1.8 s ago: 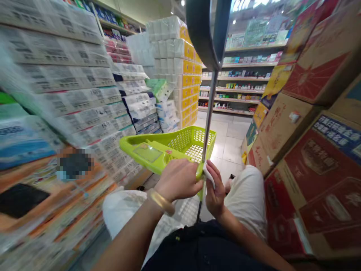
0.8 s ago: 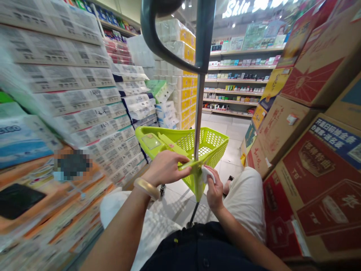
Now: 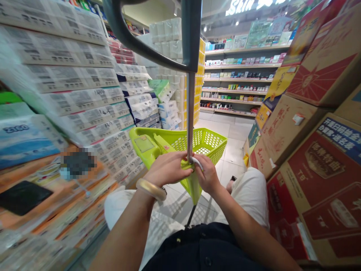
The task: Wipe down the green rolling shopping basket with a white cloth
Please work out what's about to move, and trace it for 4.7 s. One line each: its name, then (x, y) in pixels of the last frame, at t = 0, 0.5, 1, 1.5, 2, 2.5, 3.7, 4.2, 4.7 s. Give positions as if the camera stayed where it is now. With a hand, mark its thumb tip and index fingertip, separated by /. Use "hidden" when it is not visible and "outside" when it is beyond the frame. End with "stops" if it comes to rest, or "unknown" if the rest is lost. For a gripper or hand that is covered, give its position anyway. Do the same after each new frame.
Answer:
white cloth: (197, 163) (198, 162) (199, 161) (198, 162) (201, 162) (197, 168) (199, 167) (200, 174) (203, 172)
left hand: (191, 170)/(190, 159) (189, 169)/(189, 162) (192, 169)/(189, 162) (187, 170)/(189, 162) (189, 172)/(189, 163) (187, 175)/(189, 164) stops
right hand: (196, 164)/(189, 157) (194, 168)/(194, 155) (192, 172)/(189, 171) (194, 174)/(193, 159) (201, 166)/(194, 159) (197, 170)/(190, 162) (200, 173)/(196, 163) (201, 178)/(197, 169) (203, 174)/(198, 167)

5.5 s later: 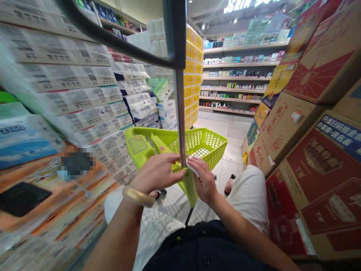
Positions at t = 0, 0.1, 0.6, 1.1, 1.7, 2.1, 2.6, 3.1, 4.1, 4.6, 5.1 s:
white cloth: (192, 168) (195, 165) (198, 158) (199, 159) (194, 161) (193, 163) (200, 158) (194, 159) (197, 160) (196, 163) (192, 167)
left hand: (185, 170)/(188, 160) (184, 170)/(188, 160) (186, 168)/(186, 160) (186, 167)/(186, 159) (185, 167)/(186, 159) (185, 167)/(185, 160) (183, 167)/(185, 157) (177, 166)/(178, 141) (189, 167)/(187, 165) (186, 171)/(185, 170) (186, 171)/(186, 169)
right hand: (197, 171)/(190, 162) (196, 168)/(189, 160) (198, 162)/(190, 157) (199, 161)/(191, 157) (196, 163)/(188, 159) (194, 164)/(186, 160) (200, 161)/(192, 156) (196, 162)/(188, 157) (198, 163)/(191, 158) (197, 167)/(189, 160) (194, 168)/(187, 161)

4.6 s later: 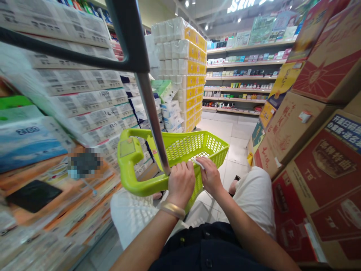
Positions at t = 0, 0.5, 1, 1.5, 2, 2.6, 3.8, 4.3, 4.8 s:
white cloth: (199, 163) (196, 167) (196, 166) (201, 163) (203, 163) (196, 171) (197, 169) (202, 163) (199, 166)

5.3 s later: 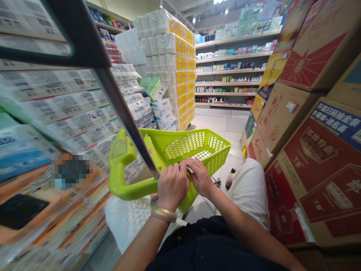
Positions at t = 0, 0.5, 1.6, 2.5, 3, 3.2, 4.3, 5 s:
white cloth: (190, 169) (196, 161) (194, 164) (193, 163) (195, 163) (206, 160) (219, 157) (213, 160)
left hand: (183, 172)/(183, 171) (182, 172)/(182, 172) (188, 164)/(185, 166) stops
right hand: (192, 170)/(182, 164) (197, 165)/(189, 159) (199, 168)/(191, 159) (199, 167)/(191, 159) (200, 168)/(191, 159) (209, 164)/(202, 157) (219, 162)/(213, 155) (213, 164)/(207, 156)

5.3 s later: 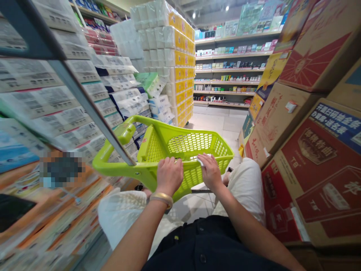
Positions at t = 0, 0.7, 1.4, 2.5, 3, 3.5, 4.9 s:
white cloth: (201, 160) (215, 157) (202, 159) (213, 158) (215, 159) (217, 158) (209, 162)
left hand: (182, 163)/(180, 166) (183, 163)/(180, 166) (184, 162)/(182, 164) (184, 163)/(181, 166) (180, 162)/(178, 164) (182, 162)/(179, 164) (194, 174)/(197, 160)
right hand: (204, 166)/(196, 157) (215, 163)/(209, 154) (206, 164)/(199, 155) (215, 162)/(209, 154) (217, 163)/(210, 155) (218, 162)/(213, 154) (215, 166)/(208, 156)

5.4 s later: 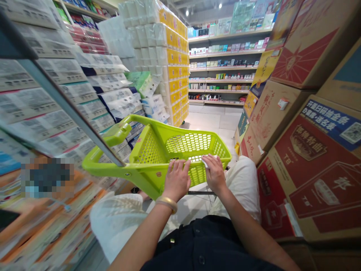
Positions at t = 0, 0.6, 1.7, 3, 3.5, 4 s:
green rolling shopping basket: (171, 157) (171, 157) (171, 157) (182, 140) (181, 135) (181, 136)
white cloth: (205, 162) (215, 160) (224, 161) (209, 157) (190, 162) (193, 156)
left hand: (188, 176)/(190, 161) (187, 176)/(189, 162) (187, 177)/(189, 163) (175, 150)/(177, 139) (182, 152)/(177, 143) (174, 152)/(170, 144)
right hand: (209, 166)/(202, 158) (215, 164)/(209, 157) (225, 162)/(219, 158) (211, 162)/(204, 153) (194, 167)/(184, 156) (196, 162)/(188, 153)

